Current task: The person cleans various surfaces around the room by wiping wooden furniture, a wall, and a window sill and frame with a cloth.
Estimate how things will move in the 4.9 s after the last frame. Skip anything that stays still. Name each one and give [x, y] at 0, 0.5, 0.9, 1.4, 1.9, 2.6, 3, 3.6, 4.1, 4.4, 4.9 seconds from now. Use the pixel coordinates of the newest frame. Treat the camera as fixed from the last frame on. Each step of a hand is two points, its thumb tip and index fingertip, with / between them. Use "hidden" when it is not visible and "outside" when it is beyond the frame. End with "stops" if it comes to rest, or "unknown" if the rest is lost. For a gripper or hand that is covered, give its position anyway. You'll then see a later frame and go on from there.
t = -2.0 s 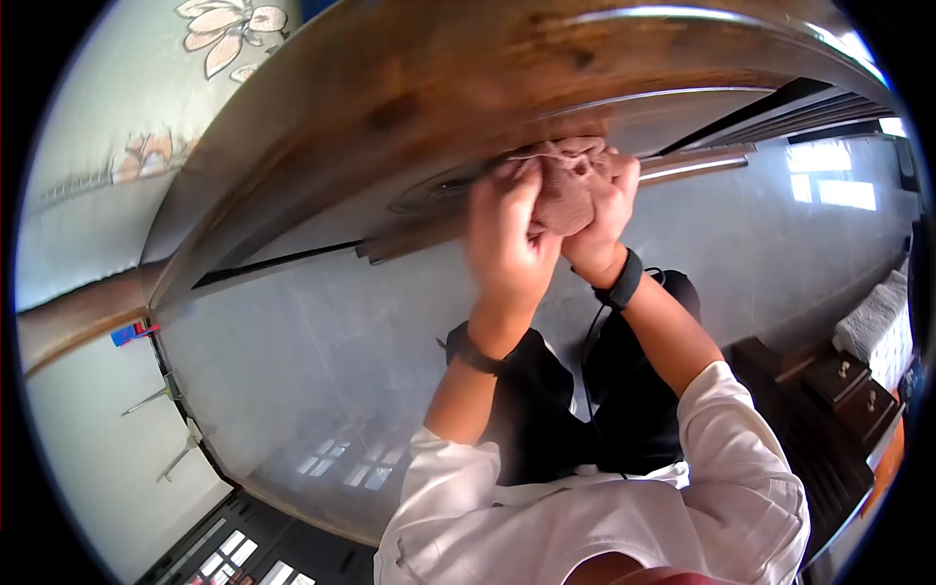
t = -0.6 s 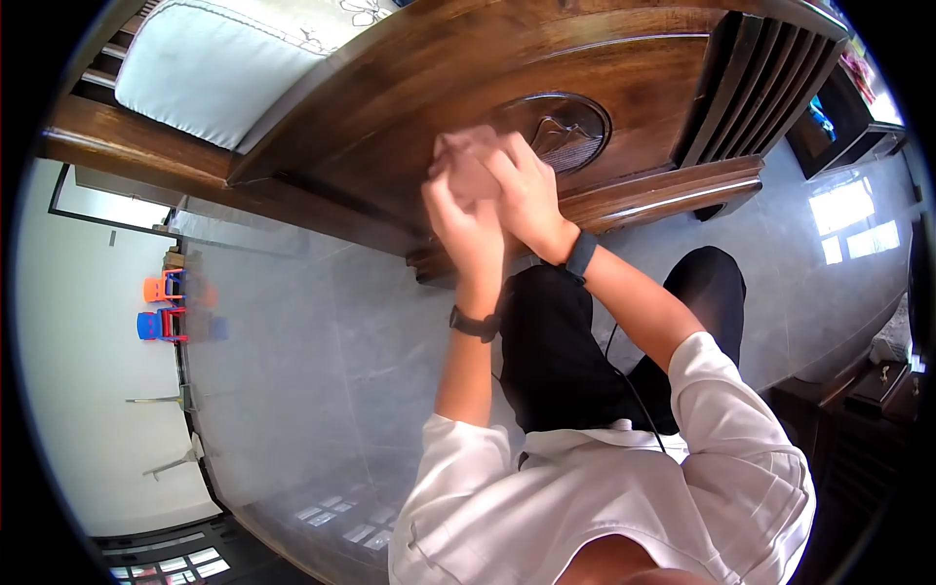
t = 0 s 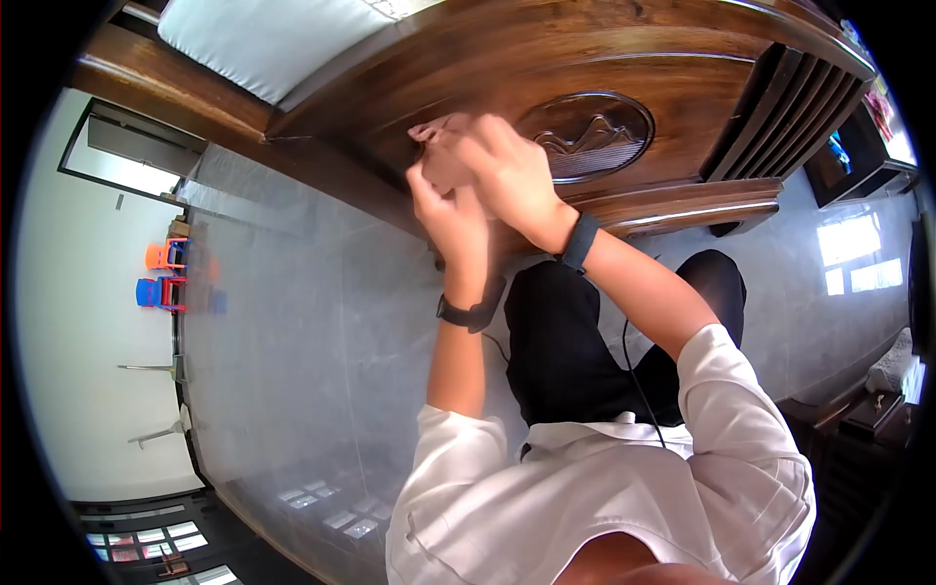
pinkish-brown cleaning cloth: [446, 152] [377, 191] [427, 220] [498, 234] [511, 232] [676, 198] [702, 194] [742, 152] [740, 154] [779, 99] [755, 138]
left hand: [457, 160]/[435, 149] [389, 190]/[385, 194] [436, 227]/[429, 223] [501, 229]/[495, 222] [512, 236]/[506, 227] [673, 203]/[665, 184] [699, 200]/[691, 182] [732, 165]/[726, 142] [733, 164]/[725, 136] [772, 112]/[766, 72] [746, 151]/[746, 130]
right hand: [461, 165]/[444, 137] [414, 208]/[367, 165] [440, 225]/[419, 202] [508, 238]/[497, 222] [515, 235]/[508, 218] [680, 197]/[678, 189] [709, 198]/[705, 183] [739, 152]/[744, 127] [738, 151]/[739, 133] [768, 105]/[775, 71] [742, 142]/[757, 119]

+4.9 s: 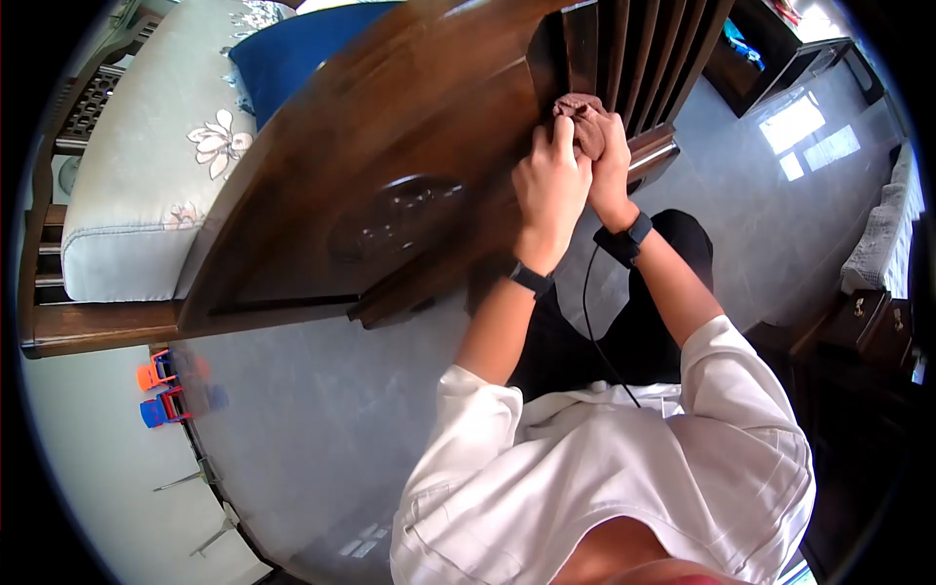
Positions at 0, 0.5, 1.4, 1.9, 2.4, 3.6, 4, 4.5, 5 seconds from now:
pinkish-brown cleaning cloth: [584, 124] [577, 131] [557, 204] [553, 207] [751, 341] [800, 471] [801, 446] [809, 483] [836, 504]
left hand: [576, 144]/[567, 121] [573, 149]/[569, 129] [559, 207]/[549, 200] [558, 212]/[551, 202] [749, 347]/[752, 339] [799, 473]/[804, 465] [801, 447]/[804, 437] [808, 483]/[816, 475] [832, 504]/[843, 502]
right hand: [572, 133]/[580, 102] [558, 140]/[579, 112] [562, 205]/[559, 191] [563, 219]/[560, 203] [742, 344]/[761, 336] [792, 475]/[802, 474] [793, 454]/[803, 449] [800, 488]/[815, 485] [832, 499]/[840, 508]

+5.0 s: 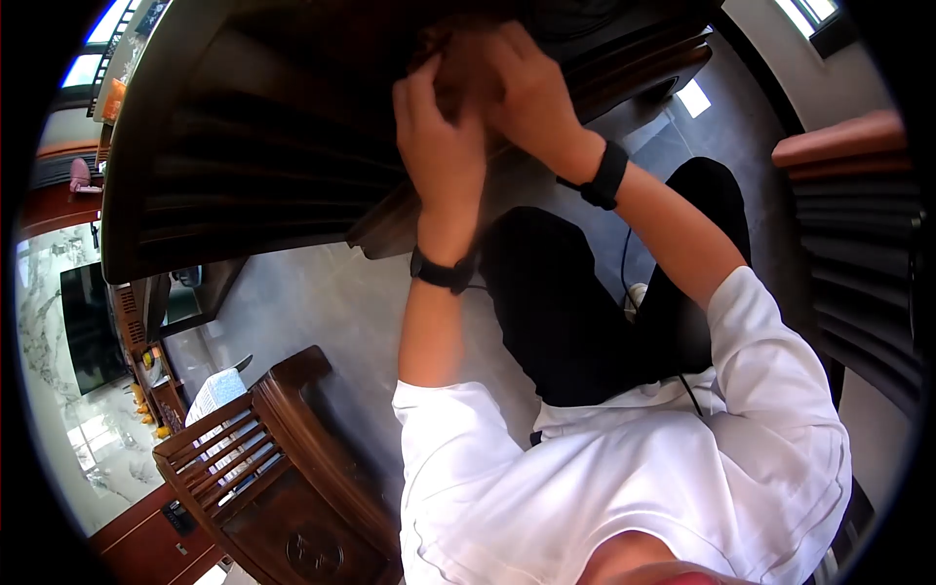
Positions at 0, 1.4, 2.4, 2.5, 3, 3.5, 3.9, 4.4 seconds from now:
pinkish-brown cleaning cloth: [465, 67] outside [673, 41] [685, 37] [610, 71] [605, 73] [487, 81] [584, 42]
left hand: [465, 90]/[439, 55] outside [673, 43]/[663, 39] [682, 37]/[673, 34] [600, 72]/[584, 75] [600, 77]/[586, 74] [492, 105]/[457, 69] [577, 60]/[568, 31]
right hand: [473, 82]/[463, 45] outside [676, 46]/[675, 32] [684, 38]/[683, 26] [617, 71]/[605, 59] [615, 76]/[597, 59] [504, 89]/[495, 58] [581, 60]/[589, 35]

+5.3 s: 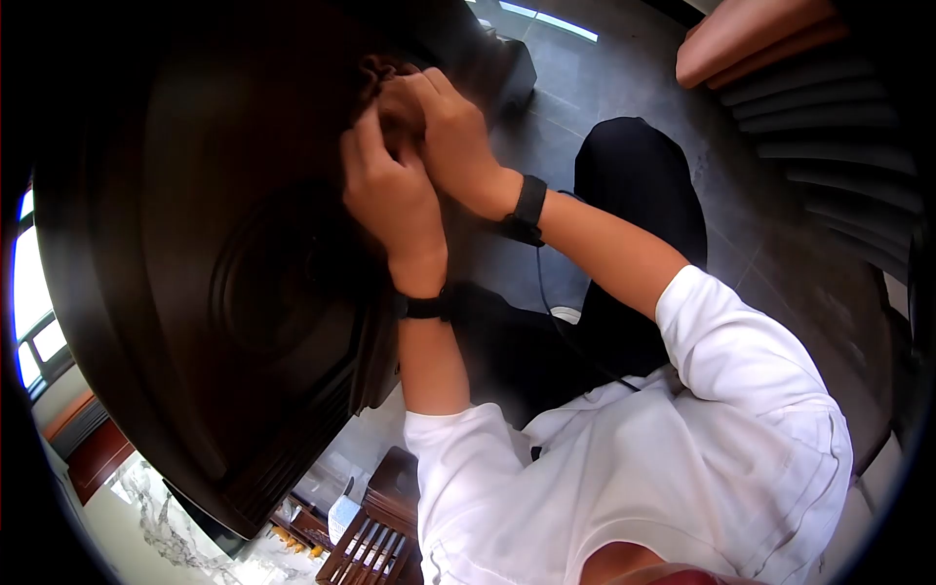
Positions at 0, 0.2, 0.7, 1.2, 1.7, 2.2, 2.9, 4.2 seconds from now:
pinkish-brown cleaning cloth: [395, 105] [401, 105] [383, 43] [405, 36] [256, 100] [248, 347] [282, 454] [376, 369]
left hand: [399, 122]/[377, 97] [404, 122]/[385, 100] [387, 52]/[363, 34] [398, 53]/[369, 30] [239, 114]/[175, 97] [264, 350]/[225, 351] [287, 448]/[278, 447] [377, 377]/[372, 372]
right hand: [399, 113]/[394, 90] [403, 119]/[399, 93] [397, 56]/[372, 23] [414, 46]/[385, 17] [257, 75]/[187, 48] [255, 330]/[210, 353] [289, 453]/[258, 459] [387, 365]/[353, 354]

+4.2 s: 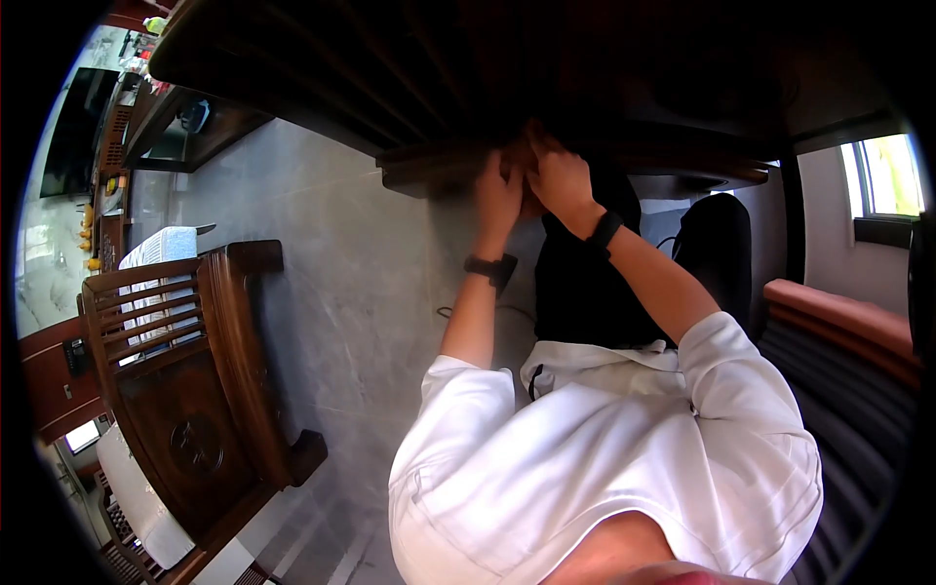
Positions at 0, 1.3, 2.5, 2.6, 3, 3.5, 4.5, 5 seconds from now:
pinkish-brown cleaning cloth: [521, 158] [480, 156] [456, 188] [443, 182] [422, 162] [405, 183] [376, 178] [374, 174]
left hand: [517, 163]/[509, 155] [474, 163]/[462, 155] [456, 197]/[445, 187] [444, 193]/[432, 183] [421, 167]/[408, 158] [412, 199]/[397, 187] [379, 188]/[366, 179] [372, 180]/[361, 172]
right hand: [532, 168]/[529, 126] [479, 170]/[489, 137] [464, 199]/[461, 163] [447, 191]/[442, 149] [424, 168]/[428, 143] [417, 190]/[411, 162] [386, 177]/[380, 140] [384, 177]/[389, 154]

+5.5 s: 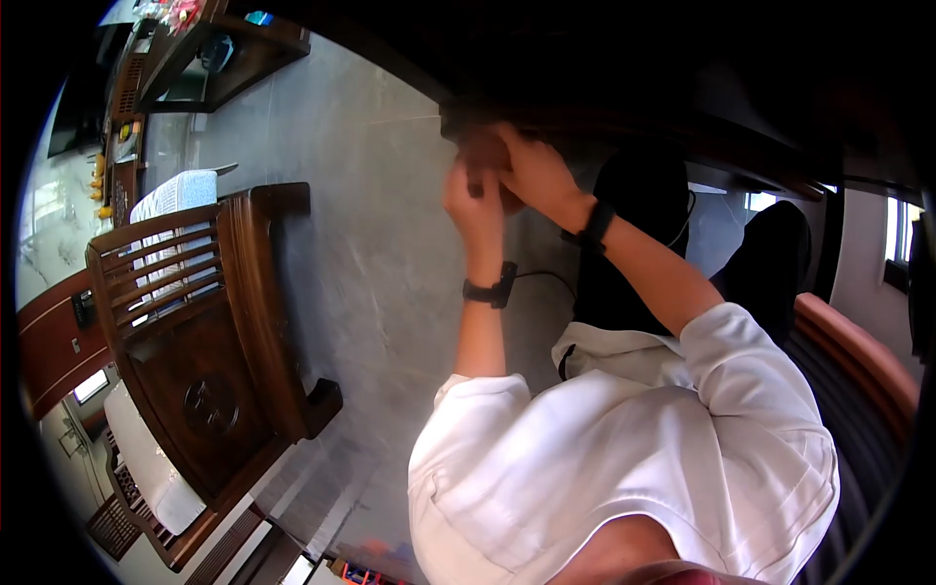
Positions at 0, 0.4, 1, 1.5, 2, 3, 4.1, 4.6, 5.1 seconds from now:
pinkish-brown cleaning cloth: [483, 152] [627, 143] hidden hidden hidden hidden hidden hidden hidden
left hand: [484, 167]/[468, 150] [612, 150]/[595, 112] unknown
right hand: [499, 164]/[495, 127] [645, 158]/[651, 131] unknown

